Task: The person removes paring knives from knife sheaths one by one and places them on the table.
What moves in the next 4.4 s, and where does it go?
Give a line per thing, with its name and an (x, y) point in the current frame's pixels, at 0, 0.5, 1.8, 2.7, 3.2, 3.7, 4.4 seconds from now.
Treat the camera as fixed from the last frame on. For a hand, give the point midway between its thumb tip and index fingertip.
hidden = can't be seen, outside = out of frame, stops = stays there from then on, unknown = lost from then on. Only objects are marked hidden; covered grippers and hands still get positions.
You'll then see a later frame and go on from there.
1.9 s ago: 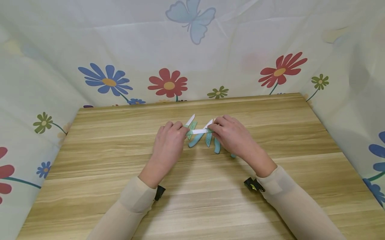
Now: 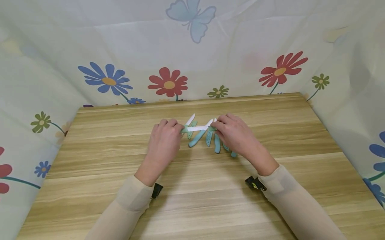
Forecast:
green-handled paring knife with white blade: (188, 129) (184, 128) (172, 120) (165, 117) (164, 117) (166, 119) (169, 122)
green knife sheath: (212, 128) (214, 128) (196, 121) (182, 122) (177, 127) (175, 129) (174, 131)
left hand: (178, 130) (174, 129) (164, 125) (158, 122) (157, 124) (158, 125) (161, 128)
right hand: (210, 129) (210, 129) (192, 123) (177, 118) (175, 119) (174, 121) (177, 122)

